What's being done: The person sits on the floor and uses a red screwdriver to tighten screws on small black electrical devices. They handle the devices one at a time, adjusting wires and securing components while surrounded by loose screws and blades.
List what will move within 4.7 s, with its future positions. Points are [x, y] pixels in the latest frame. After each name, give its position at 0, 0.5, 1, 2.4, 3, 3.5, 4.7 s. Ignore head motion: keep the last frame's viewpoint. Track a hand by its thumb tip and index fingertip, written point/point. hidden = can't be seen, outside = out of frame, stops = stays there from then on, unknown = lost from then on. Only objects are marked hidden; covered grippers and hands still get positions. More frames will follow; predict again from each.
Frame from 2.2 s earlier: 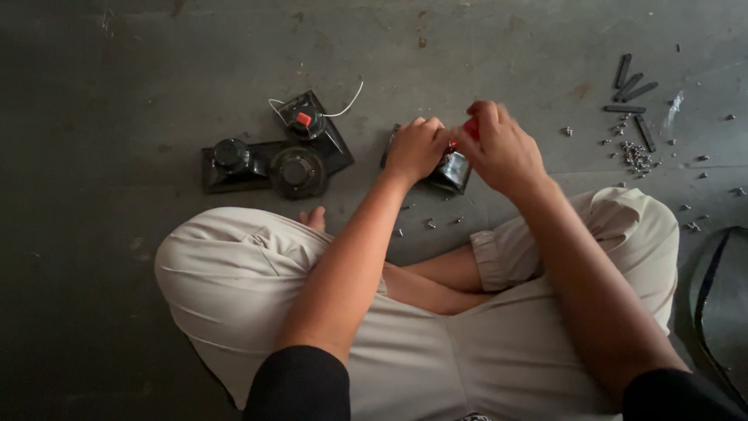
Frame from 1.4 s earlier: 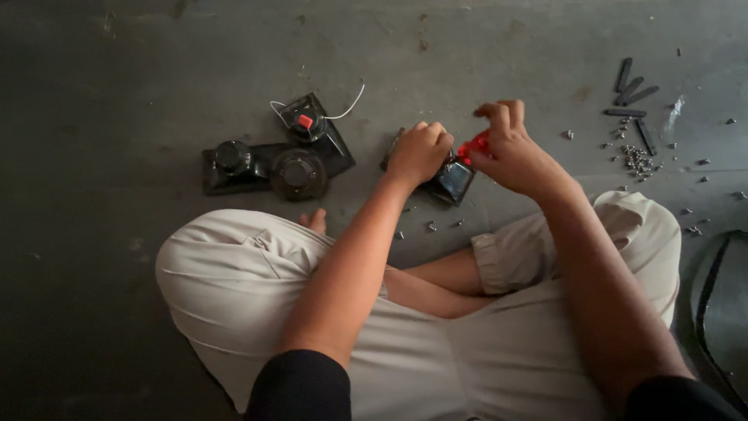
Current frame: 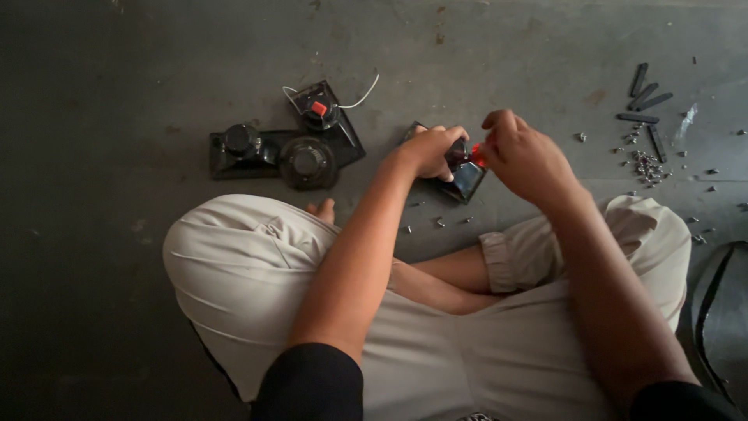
red screwdriver: [480, 154] [504, 134] [496, 138] [479, 151] [483, 142] [488, 142] [477, 149]
right hand: [482, 143]/[495, 125] [491, 141]/[507, 115] [484, 143]/[503, 121] [473, 160]/[487, 136] [470, 149]/[488, 126] [478, 151]/[487, 128] [471, 157]/[483, 141]

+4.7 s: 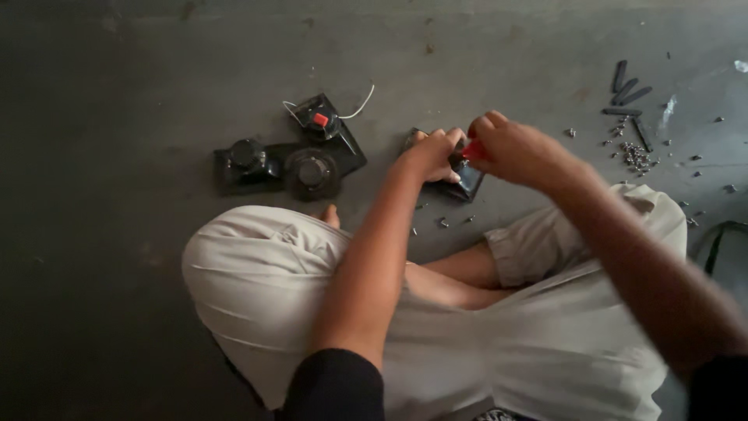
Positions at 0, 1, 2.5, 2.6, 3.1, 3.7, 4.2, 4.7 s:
red screwdriver: [473, 150] [479, 152] [489, 158] [488, 157] [478, 161] [480, 147] [471, 154] [521, 179]
left hand: [457, 182]/[462, 141] [461, 182]/[466, 138] [465, 184]/[468, 136] [462, 180]/[465, 135] [466, 183]/[468, 136] [467, 181]/[469, 134] [466, 184]/[467, 141] [458, 172]/[439, 131]
right hand: [469, 158]/[479, 142] [483, 162]/[495, 159] [486, 173]/[506, 170] [491, 172]/[500, 159] [494, 164]/[496, 156] [483, 164]/[481, 132] [464, 164]/[490, 149] [501, 173]/[510, 161]

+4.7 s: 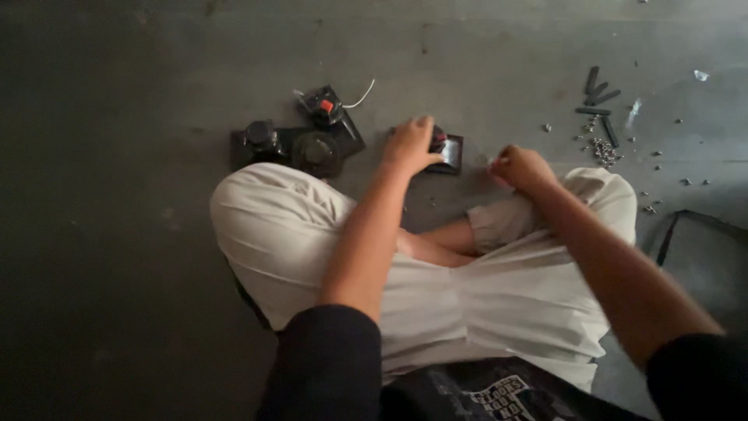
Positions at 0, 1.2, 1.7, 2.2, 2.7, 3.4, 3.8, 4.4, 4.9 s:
red screwdriver: [500, 166] [496, 192] [496, 192] [496, 192] [496, 192] [496, 192] [496, 192] [490, 161] [485, 142]
small metal screw: [432, 201] hidden [466, 140] [451, 130] [450, 131] [443, 185] stops
left hand: [446, 159]/[431, 122] [425, 160]/[443, 121] [432, 154]/[441, 111] [439, 155]/[428, 124] [440, 154]/[430, 128] [442, 150]/[437, 114] [443, 149]/[438, 113] [458, 150]/[461, 119] [453, 148]/[460, 126]
right hand: [485, 162]/[494, 152] [450, 192]/[450, 192] [468, 140]/[465, 138] [453, 135]/[452, 130] [456, 139]/[454, 134] [462, 133]/[461, 130] [475, 159]/[483, 137] [479, 177]/[483, 174] [475, 152]/[478, 143]

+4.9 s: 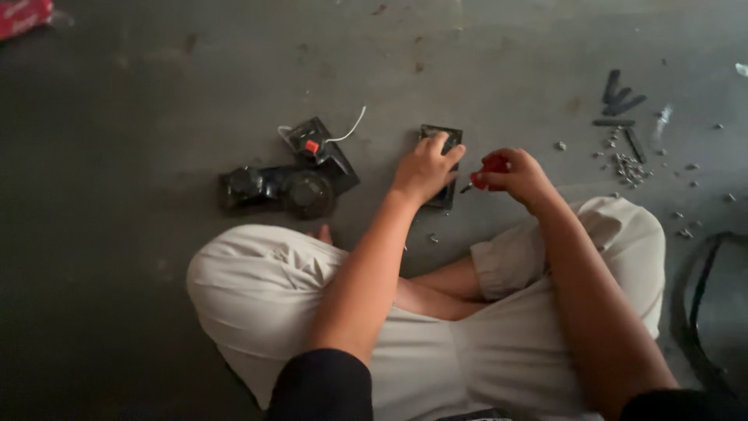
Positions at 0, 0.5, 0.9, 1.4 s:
red screwdriver: [490, 171] [491, 164] [495, 156] [503, 143]
left hand: [457, 172]/[463, 148] [451, 158]/[460, 146] [453, 159]/[457, 150] [455, 173]/[455, 129]
right hand: [481, 175]/[485, 163] [486, 163]/[490, 146] [489, 152]/[494, 138] [488, 140]/[517, 123]

